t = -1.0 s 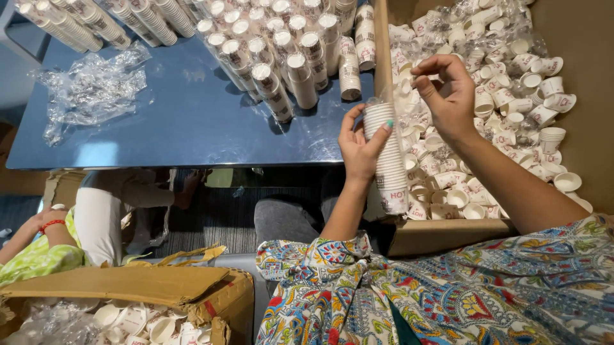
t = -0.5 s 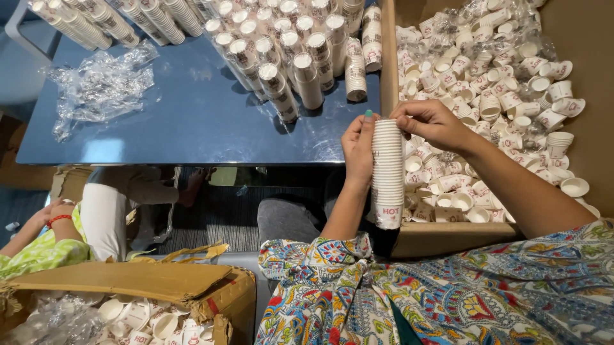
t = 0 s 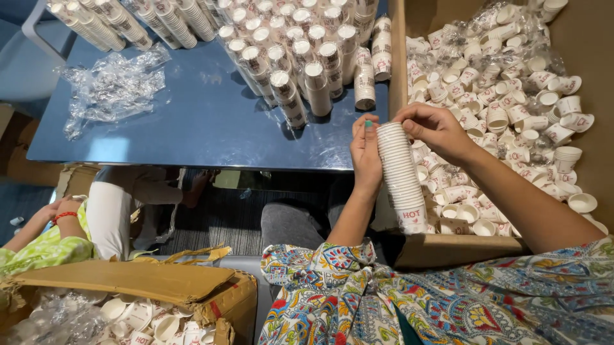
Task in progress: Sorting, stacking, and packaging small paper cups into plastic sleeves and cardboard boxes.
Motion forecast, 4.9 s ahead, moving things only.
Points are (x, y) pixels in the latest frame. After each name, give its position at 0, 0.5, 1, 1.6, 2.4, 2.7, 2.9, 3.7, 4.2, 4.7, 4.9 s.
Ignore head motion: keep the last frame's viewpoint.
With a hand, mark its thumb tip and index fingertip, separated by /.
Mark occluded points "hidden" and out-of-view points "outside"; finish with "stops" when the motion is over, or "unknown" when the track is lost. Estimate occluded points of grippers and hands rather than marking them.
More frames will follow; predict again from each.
sleeved stack of paper cups: (401, 177) (432, 152) (361, 156) (264, 108) (257, 89) stops
left hand: (372, 125)/(387, 134) (374, 129)/(371, 116) (384, 152)/(348, 136) (284, 125)/(279, 130) (404, 152)/(391, 127) (429, 209)/(431, 202) (422, 212)/(424, 210) (437, 204)/(436, 199) (442, 178)/(430, 144) (438, 146)/(422, 118) (435, 147)/(427, 122)
right hand: (404, 127)/(397, 124) (407, 124)/(398, 126) (403, 125)/(394, 129) (417, 111)/(417, 97) (472, 123)/(477, 113) (423, 159)/(418, 155) (390, 185)/(382, 176) (403, 193)/(394, 174) (444, 153)/(451, 134) (446, 141)/(457, 122) (456, 132)/(454, 118)

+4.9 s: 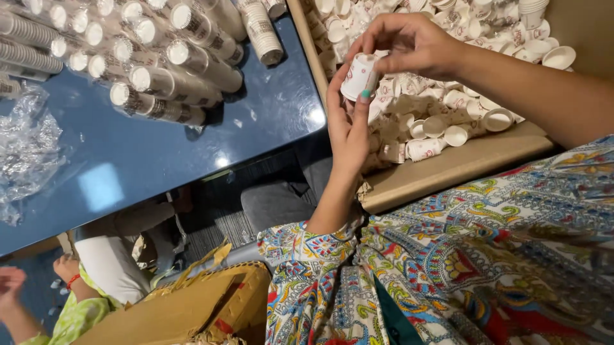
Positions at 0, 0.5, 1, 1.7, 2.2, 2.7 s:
white printed paper cup: (361, 79) (365, 74) (365, 76) (401, 91) (389, 80) (370, 77)
left hand: (364, 92)/(346, 64) (366, 89)/(352, 64) (368, 91)/(353, 66) (398, 108)/(389, 74) (390, 97)/(378, 67) (373, 92)/(358, 67)
right hand: (379, 65)/(371, 48) (384, 128)/(379, 122) (379, 52)/(380, 48) (385, 22)/(376, 37) (418, 155)/(407, 147) (405, 39)/(389, 29)

